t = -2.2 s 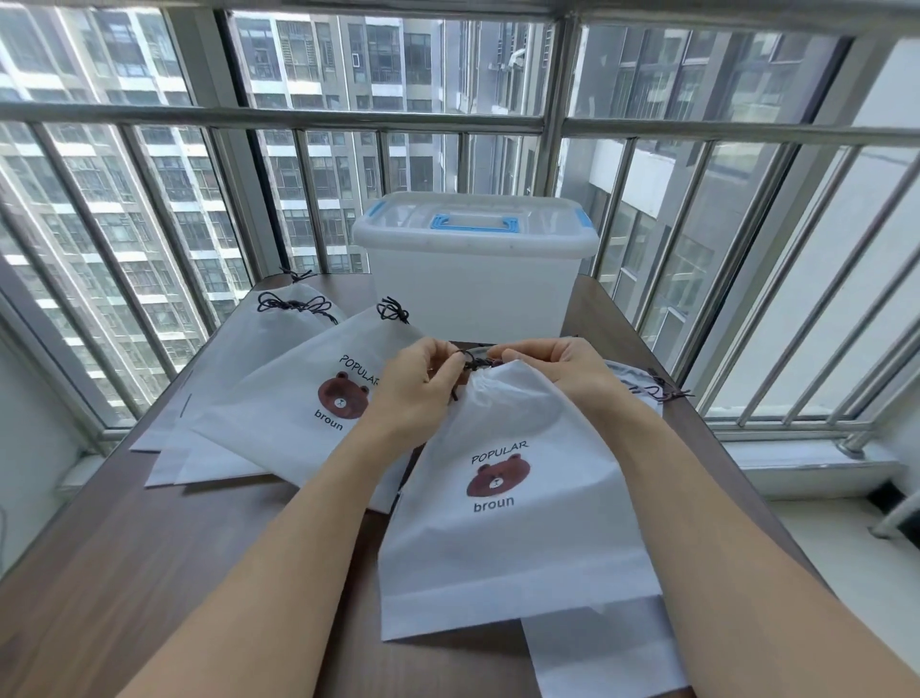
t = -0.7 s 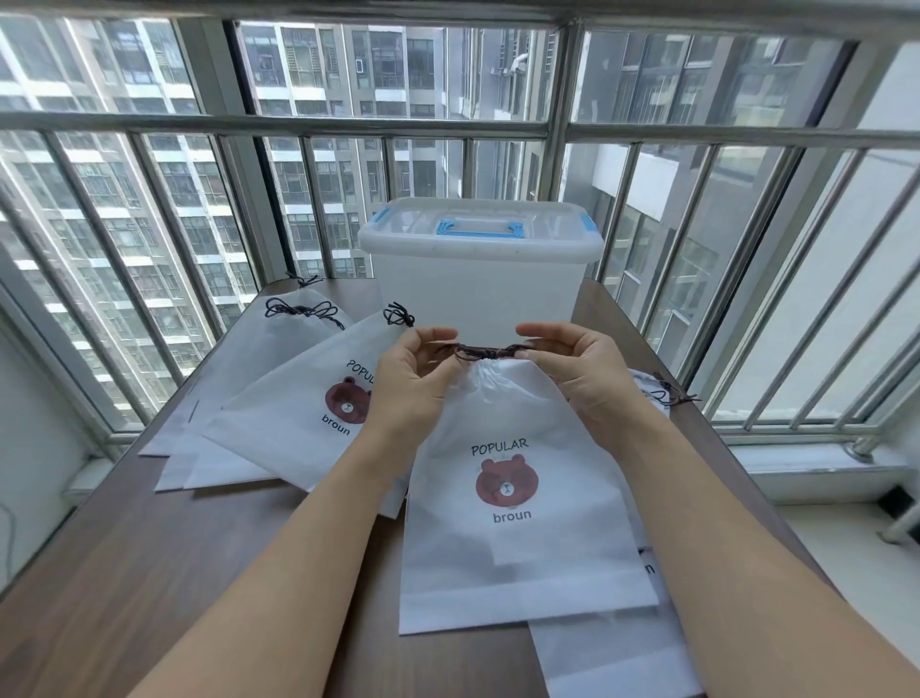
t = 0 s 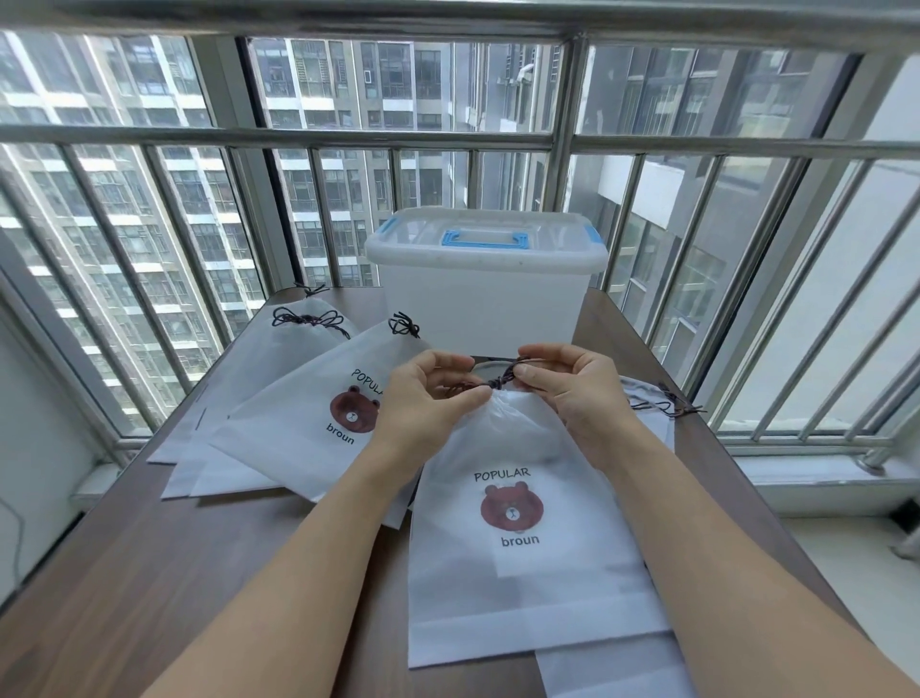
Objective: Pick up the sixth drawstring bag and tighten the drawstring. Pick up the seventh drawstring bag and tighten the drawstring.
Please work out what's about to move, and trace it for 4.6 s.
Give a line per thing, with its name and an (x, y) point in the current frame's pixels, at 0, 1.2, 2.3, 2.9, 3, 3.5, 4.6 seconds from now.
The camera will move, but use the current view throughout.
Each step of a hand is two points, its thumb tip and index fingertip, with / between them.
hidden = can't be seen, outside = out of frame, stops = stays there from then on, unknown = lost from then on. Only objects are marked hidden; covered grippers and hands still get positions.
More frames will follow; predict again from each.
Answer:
white drawstring bag with bear print: (517, 518) (483, 493) (356, 417) stops
white drawstring bag with black bow design: hidden (600, 424) (527, 444) (460, 398) (455, 395) (476, 400) (511, 508)
white drawstring bag with bear print: (615, 658) (615, 658) (615, 658) (615, 658) (615, 658) (600, 486) (567, 385)
left hand: (490, 391)/(472, 368) (434, 353)/(424, 339) (464, 357)/(444, 337) (432, 365)/(426, 360) (424, 364)/(413, 365) (434, 370)/(423, 359) (418, 338)/(445, 349)
right hand: (516, 374)/(520, 357) (484, 363)/(467, 374) (519, 360)/(530, 369) (535, 420)/(562, 413) (557, 460)/(555, 426) (571, 348)/(547, 334) (590, 335)/(574, 348)

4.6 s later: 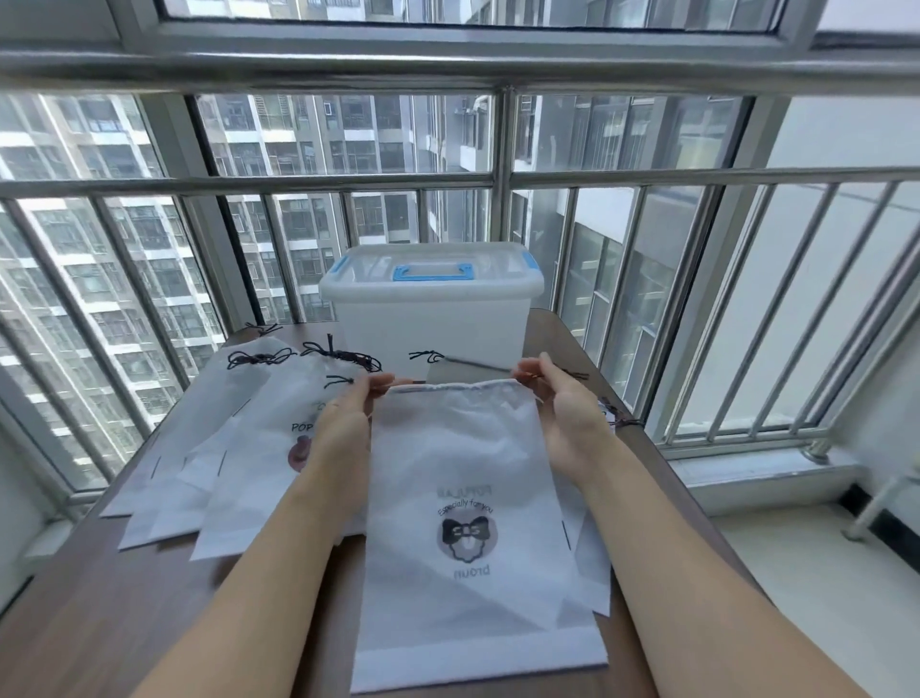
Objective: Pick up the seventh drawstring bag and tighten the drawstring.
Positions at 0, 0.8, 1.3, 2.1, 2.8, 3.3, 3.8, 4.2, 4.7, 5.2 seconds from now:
white drawstring bag with black bow design: (467, 530) (436, 522) (440, 535) (435, 558) (458, 586) (468, 594) (475, 595) (475, 591) (470, 594) (478, 584)
left hand: (371, 373)/(398, 382) (264, 362)/(273, 392) (405, 384)/(412, 405) (400, 384)/(403, 416) (422, 389)/(435, 405) (451, 407)/(461, 427) (438, 392)/(457, 407) (420, 380)/(447, 372) (401, 372)/(430, 355) (408, 364)/(439, 361)
right hand: (533, 359)/(517, 373) (577, 350)/(579, 387) (492, 372)/(499, 393) (445, 455)/(481, 438) (453, 375)/(420, 395) (436, 413)/(425, 401) (461, 389)/(458, 410) (487, 367)/(489, 390) (452, 387)/(445, 399) (458, 370)/(449, 370)

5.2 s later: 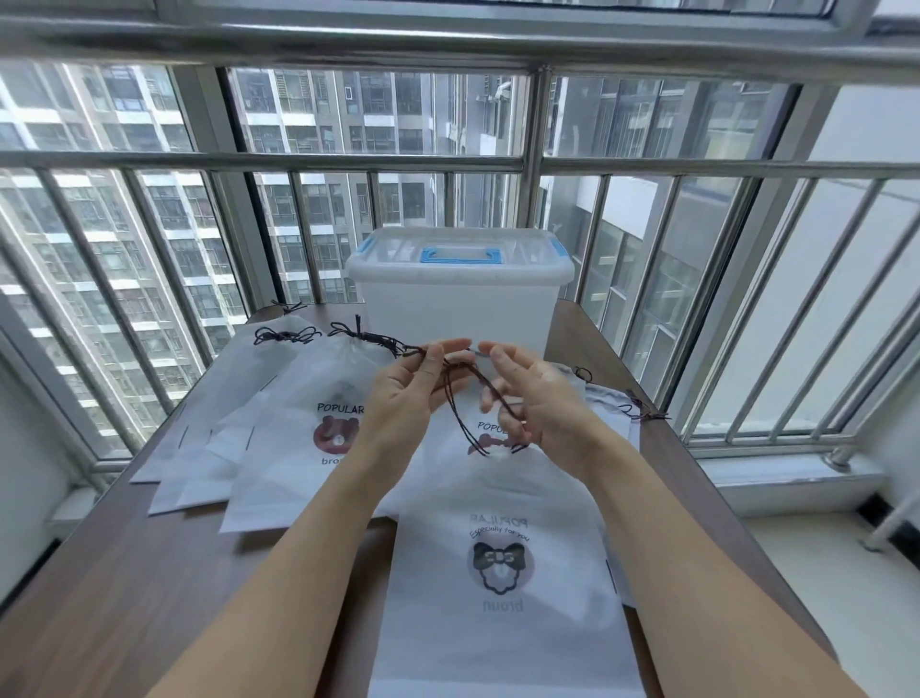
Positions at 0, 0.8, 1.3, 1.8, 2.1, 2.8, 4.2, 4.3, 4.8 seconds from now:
white drawstring bag with black bow design: (500, 568) (473, 503) (459, 510) (488, 552) (490, 535) (497, 553) stops
left hand: (436, 345)/(468, 345) (334, 344)/(352, 375) (462, 412)/(430, 405) (477, 383)/(473, 420) (458, 386)/(470, 404) (480, 399)/(493, 415) (478, 397)/(489, 418) (481, 403)/(496, 421) (482, 399)/(499, 406)
right hand: (487, 354)/(475, 354) (560, 354)/(539, 365) (481, 433)/(509, 426) (467, 410)/(491, 458) (478, 401)/(492, 424) (494, 408)/(471, 385) (503, 376)/(510, 390) (493, 389)/(508, 396) (505, 364)/(500, 378)

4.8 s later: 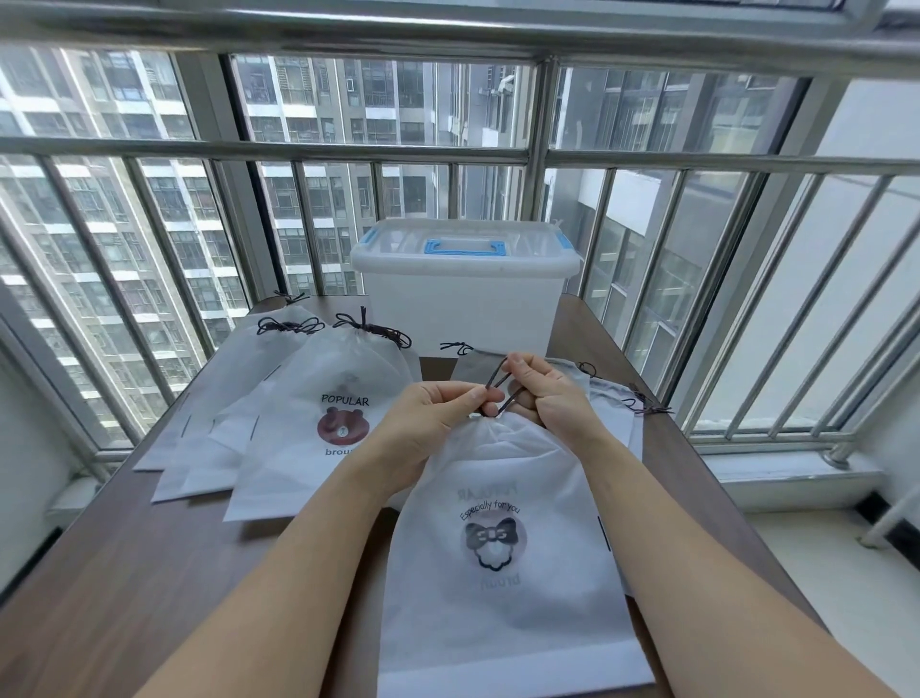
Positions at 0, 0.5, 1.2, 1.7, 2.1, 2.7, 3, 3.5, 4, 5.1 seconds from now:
white drawstring bag with black bow design: (497, 547) (477, 551) (476, 562) (482, 565) (493, 556) (496, 562) (498, 563) (498, 543) (498, 540) (475, 548)
left hand: (486, 391)/(503, 398) (478, 395)/(480, 393) (495, 399)/(503, 410) (474, 392)/(491, 412) (457, 381)/(491, 400) (462, 386)/(492, 406) (487, 402)/(494, 420) (462, 397)/(462, 386) (472, 396)/(474, 395) (478, 399)/(478, 383)
right hand: (509, 357)/(504, 370) (505, 375)/(509, 367) (499, 377)/(491, 372) (484, 384)/(479, 384) (485, 406)/(483, 408) (480, 416)/(483, 420) (483, 410)/(483, 417) (483, 416)/(487, 418) (474, 407)/(481, 413) (501, 410)/(492, 386)

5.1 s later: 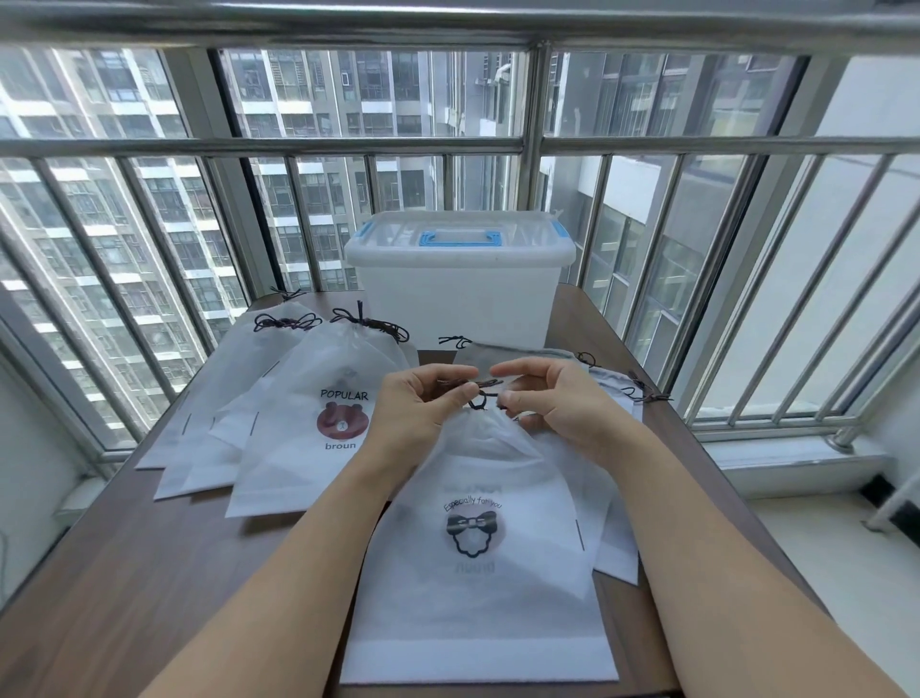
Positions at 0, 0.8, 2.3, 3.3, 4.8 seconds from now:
left hand: (476, 390)/(476, 375) (472, 384)/(482, 384) (484, 397)/(492, 390) (481, 392)/(484, 381) (484, 402)/(491, 383)
right hand: (499, 400)/(489, 377) (490, 386)/(473, 388) (492, 410)/(496, 418) (495, 386)/(478, 392) (495, 359)/(494, 396)

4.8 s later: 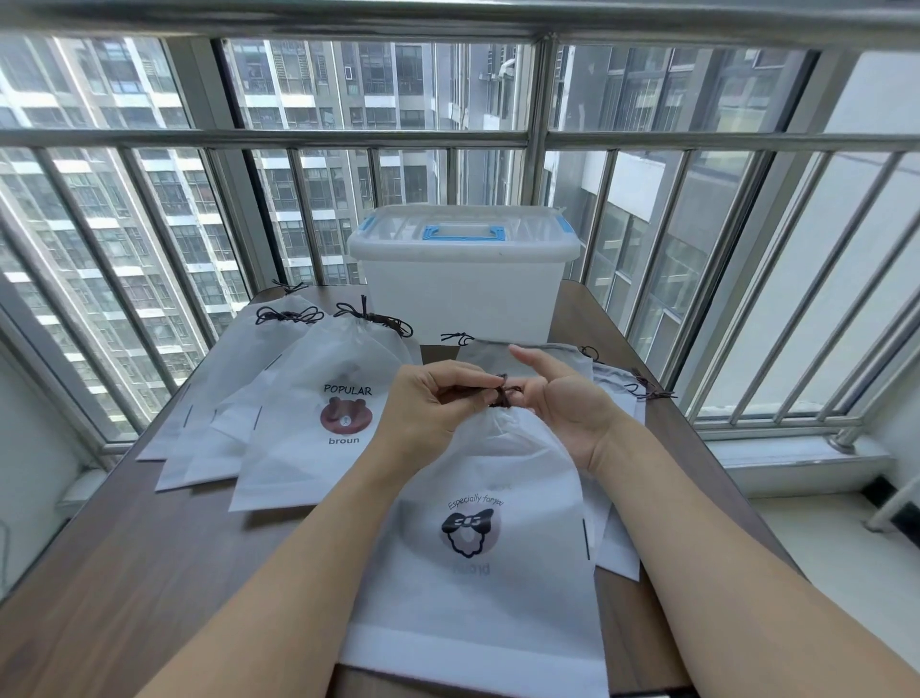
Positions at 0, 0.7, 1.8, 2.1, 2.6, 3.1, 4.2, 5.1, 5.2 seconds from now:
white drawstring bag with black bow design: (473, 541) (489, 539) (498, 532) (469, 519) (478, 521) (479, 514) (468, 525) stops
left hand: (487, 398)/(494, 379) (488, 393)/(480, 382) (483, 392)/(485, 392) (478, 389)/(481, 385) (485, 376)/(489, 391) (466, 361)/(470, 378) (471, 388)/(487, 376) (467, 380)/(481, 396) (468, 381)/(479, 393)
right hand: (498, 354)/(496, 392) (486, 385)/(481, 382) (481, 379)/(479, 392) (485, 375)/(484, 388) (482, 371)/(479, 388) (493, 361)/(484, 379) (483, 376)/(477, 393) (479, 381)/(474, 385) (482, 382)/(479, 392)

